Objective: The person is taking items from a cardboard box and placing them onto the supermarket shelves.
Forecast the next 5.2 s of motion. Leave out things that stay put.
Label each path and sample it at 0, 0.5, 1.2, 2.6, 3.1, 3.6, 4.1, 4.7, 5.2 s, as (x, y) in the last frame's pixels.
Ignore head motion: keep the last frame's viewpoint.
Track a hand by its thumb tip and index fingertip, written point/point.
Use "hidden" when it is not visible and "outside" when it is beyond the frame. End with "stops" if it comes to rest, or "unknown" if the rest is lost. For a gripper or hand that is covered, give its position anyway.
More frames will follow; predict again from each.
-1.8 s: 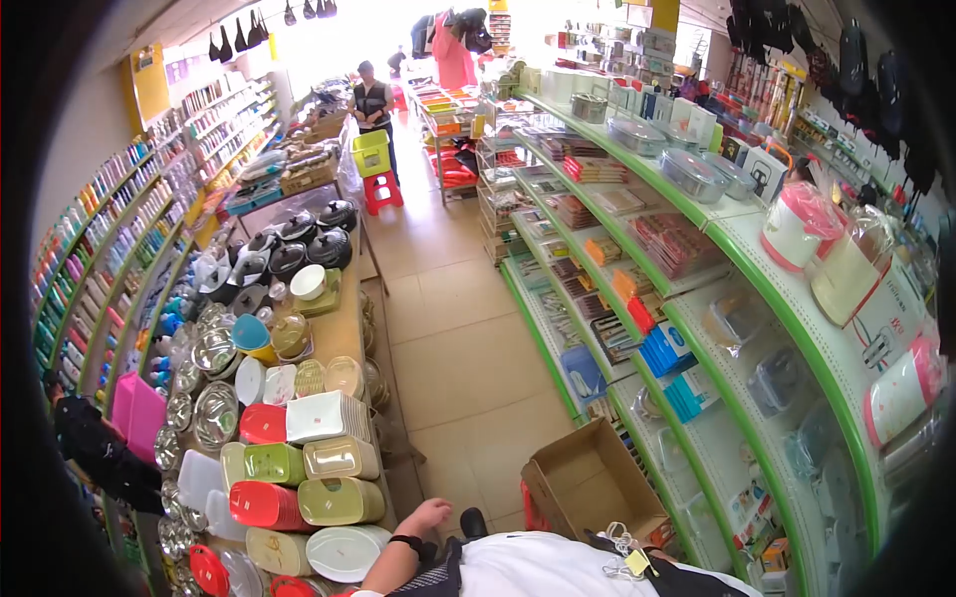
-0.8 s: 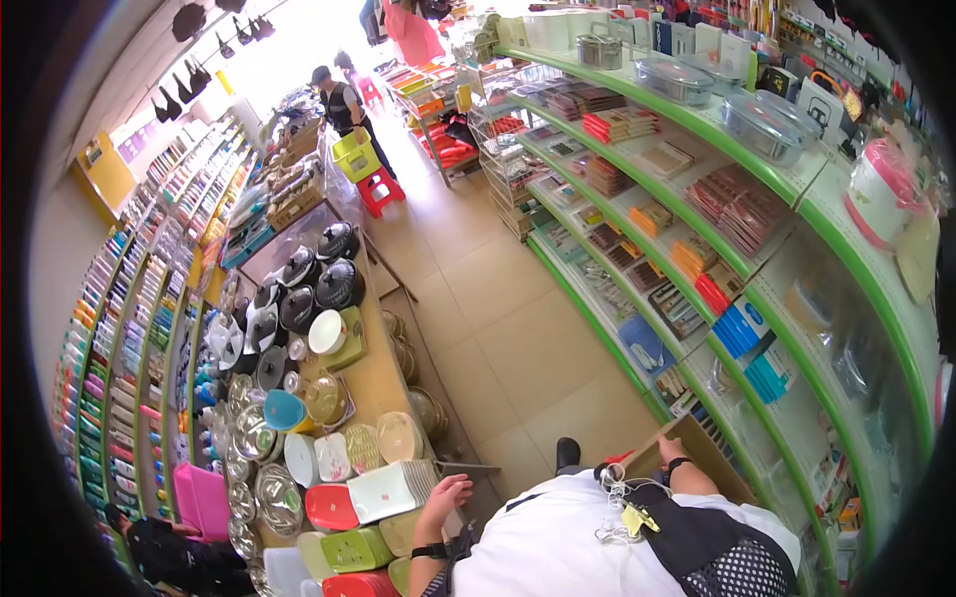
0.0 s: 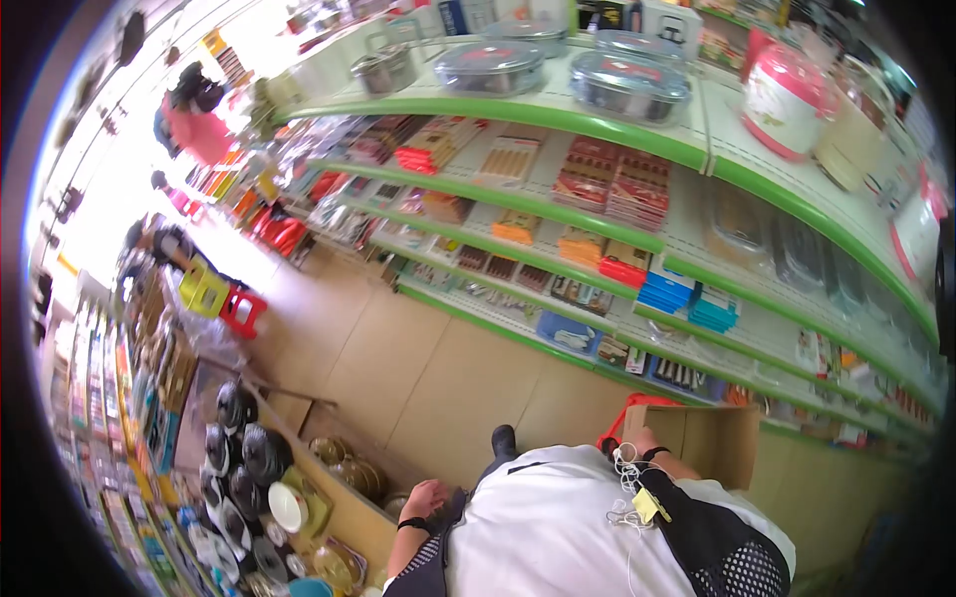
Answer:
open cardboard box: (695, 443) (680, 448) (688, 439) (694, 413) (687, 413) (698, 402) stops
left hand: (436, 479)/(444, 478) (424, 390)/(427, 392) (452, 437)/(456, 436) (455, 466)/(458, 468) (398, 465)/(403, 466) (394, 474)/(399, 475) (391, 486)/(395, 483) (373, 333)/(379, 332) (378, 166)/(383, 160)
right hand: (638, 440)/(639, 438) (626, 486)/(630, 482) (652, 436)/(660, 426) (670, 458)/(674, 453) (598, 413)/(601, 404) (575, 426)/(574, 424) (549, 380)/(549, 378) (483, 175)/(481, 163) (452, 150)/(455, 138)

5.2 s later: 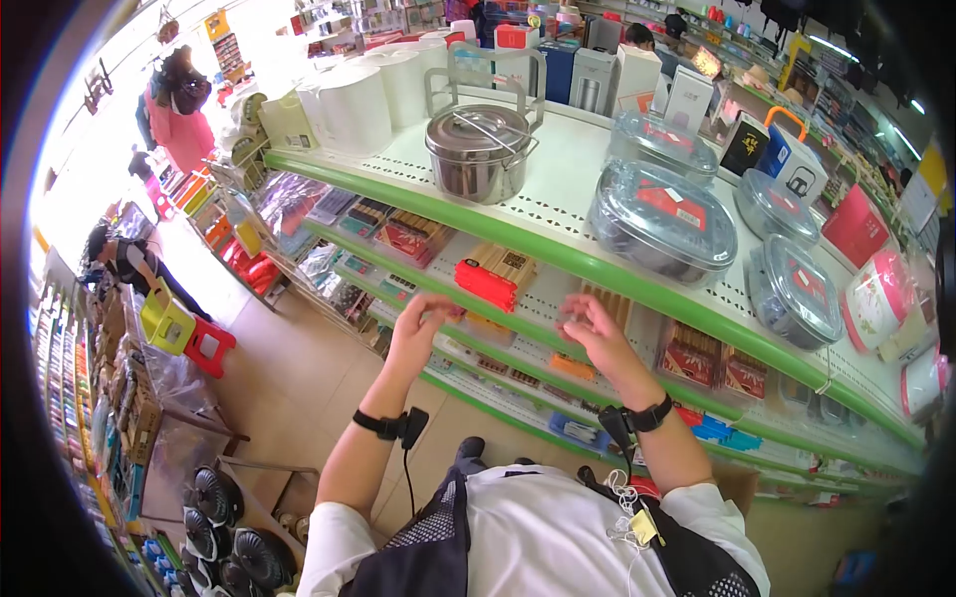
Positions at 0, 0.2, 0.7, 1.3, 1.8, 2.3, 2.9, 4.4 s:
stack of red-and-white bamboo chopstick packs: (494, 276) (494, 276) (492, 266) (491, 261) (491, 276) (475, 291) (539, 319) (726, 507)
left hand: (443, 313)/(448, 302) (448, 258)/(450, 242) (472, 234)/(481, 219) (467, 226)/(478, 223) (460, 250)/(474, 243) (463, 272)/(470, 265) (519, 331)/(527, 309) (695, 416)/(688, 419)
right hand: (570, 323)/(569, 298) (543, 290)/(546, 271) (512, 255)/(523, 244) (506, 236)/(520, 240) (497, 263)/(525, 252) (470, 296)/(504, 277) (525, 345)/(546, 323) (737, 514)/(733, 506)

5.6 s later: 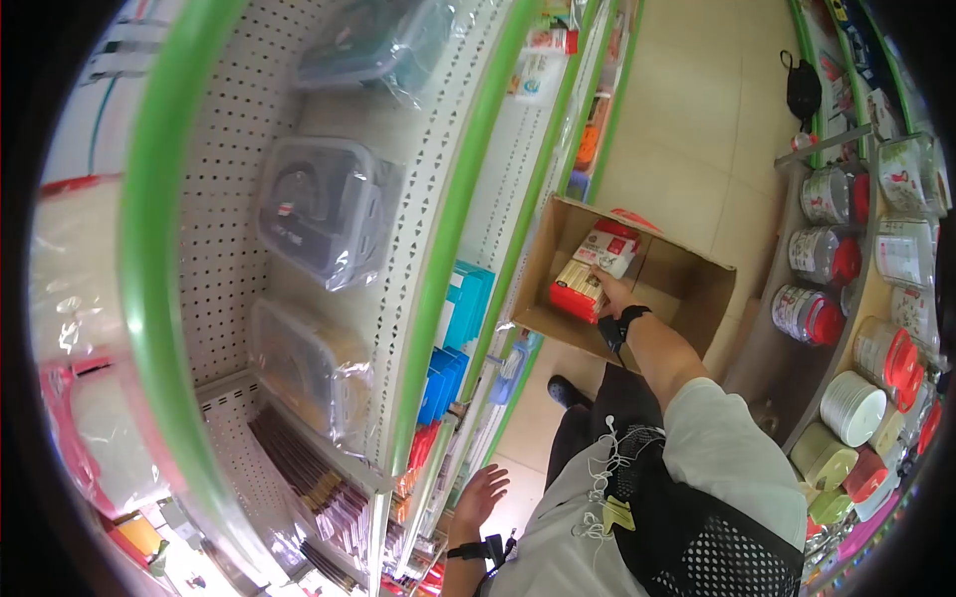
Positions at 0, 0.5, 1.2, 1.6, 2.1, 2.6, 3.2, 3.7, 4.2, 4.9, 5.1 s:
open cardboard box: (627, 284) (627, 284) (627, 284) (628, 286) (641, 300) (659, 346) stops
stack of red-and-white bamboo chopstick packs: (595, 270) (577, 257) (588, 267) stops
left hand: (484, 470)/(495, 464) (487, 460)/(501, 455) (480, 464)/(493, 458) (486, 465)/(498, 460) (481, 471)/(493, 463) (480, 533)/(486, 522) outside outside outside outside/(430, 595) outside/(430, 595)
right hand: (593, 262)/(593, 269) (573, 262)/(579, 254) (618, 291)/(628, 284) (656, 313)/(663, 318) (662, 325)/(668, 327) (617, 332)/(614, 328) (508, 570)/(508, 565) (418, 594)/(412, 591) (392, 590)/(389, 586) outside/(390, 593) outside

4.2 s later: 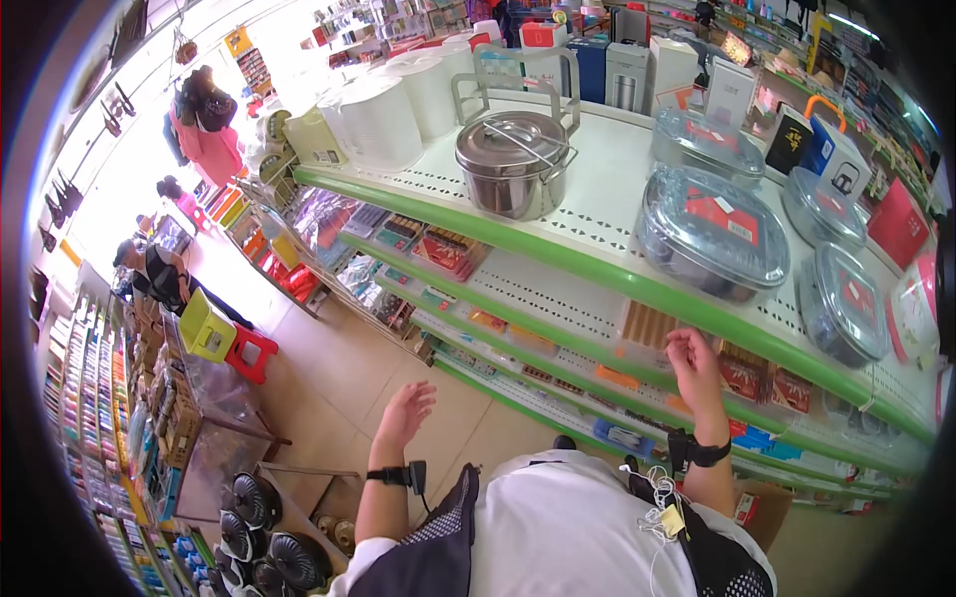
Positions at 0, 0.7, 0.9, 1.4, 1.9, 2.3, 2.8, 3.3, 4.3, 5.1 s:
left hand: (412, 384)/(424, 380) (412, 318)/(423, 317) (396, 310)/(408, 311) (396, 304)/(406, 308) (397, 305)/(406, 307) (377, 309)/(388, 310) (380, 317)/(389, 318) (386, 317)/(395, 319) (563, 336)/(568, 344) (721, 411)/(718, 418)
right hand: (671, 342)/(672, 337) (628, 328)/(629, 323) (580, 336)/(581, 330) (536, 379)/(541, 371) (535, 367)/(542, 360) (541, 340)/(545, 331) (632, 318)/(656, 313) (618, 314)/(639, 305) (561, 550)/(558, 550) (636, 576)/(635, 575)

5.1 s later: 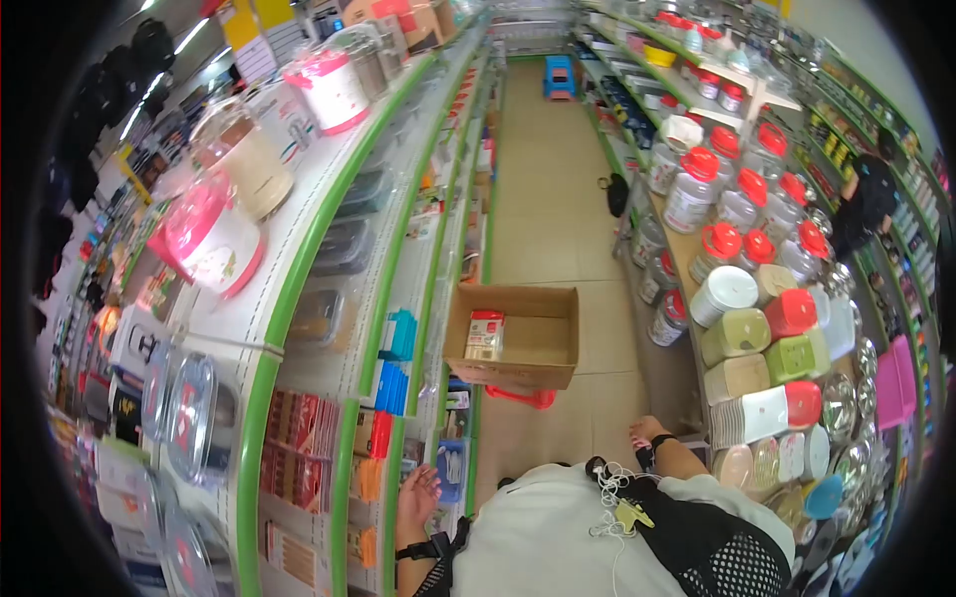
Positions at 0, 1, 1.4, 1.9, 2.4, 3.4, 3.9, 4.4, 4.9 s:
stack of red-and-white bamboo chopstick packs: (484, 336) (484, 336) (489, 336) (490, 333) (491, 333) (473, 416) outside outside outside
left hand: (415, 471)/(425, 468) (442, 365)/(443, 370) (465, 333)/(451, 340) (461, 335)/(451, 340) (462, 339)/(452, 343) (464, 455)/(452, 442) outside outside outside
right hand: (627, 426)/(626, 429) (511, 315)/(513, 321) (497, 330)/(503, 343) (487, 328)/(495, 335) (487, 328)/(489, 334) (495, 426)/(475, 411) outside outside (326, 593)/(321, 589)

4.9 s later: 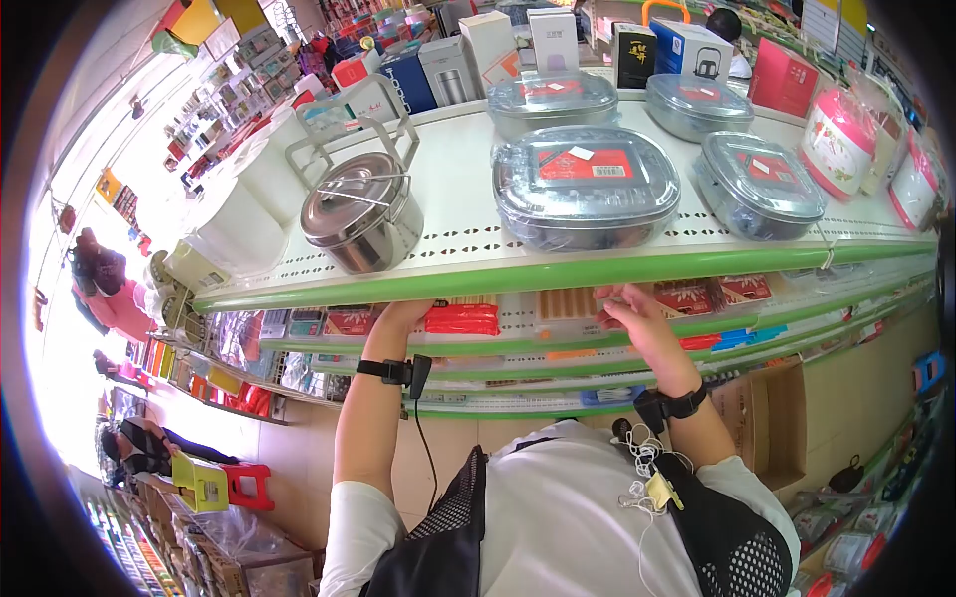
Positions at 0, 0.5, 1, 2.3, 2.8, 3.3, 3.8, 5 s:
open cardboard box: (762, 422) (762, 422) (762, 422) (762, 422) (765, 422) (759, 454) (770, 451) (809, 440)
left hand: (448, 269)/(453, 264) (420, 315)/(410, 297) (453, 454)/(459, 455) (599, 505)/(594, 505) (593, 469)/(587, 472) (704, 387)/(697, 390) (746, 404)/(729, 407) (800, 414)/(785, 413)
right hand: (609, 299)/(603, 291) (601, 362)/(597, 355) (653, 487)/(650, 488) (773, 486)/(759, 497) (763, 479)/(760, 476) (754, 518)/(747, 521) (774, 511)/(766, 519) (816, 496)/(812, 497)

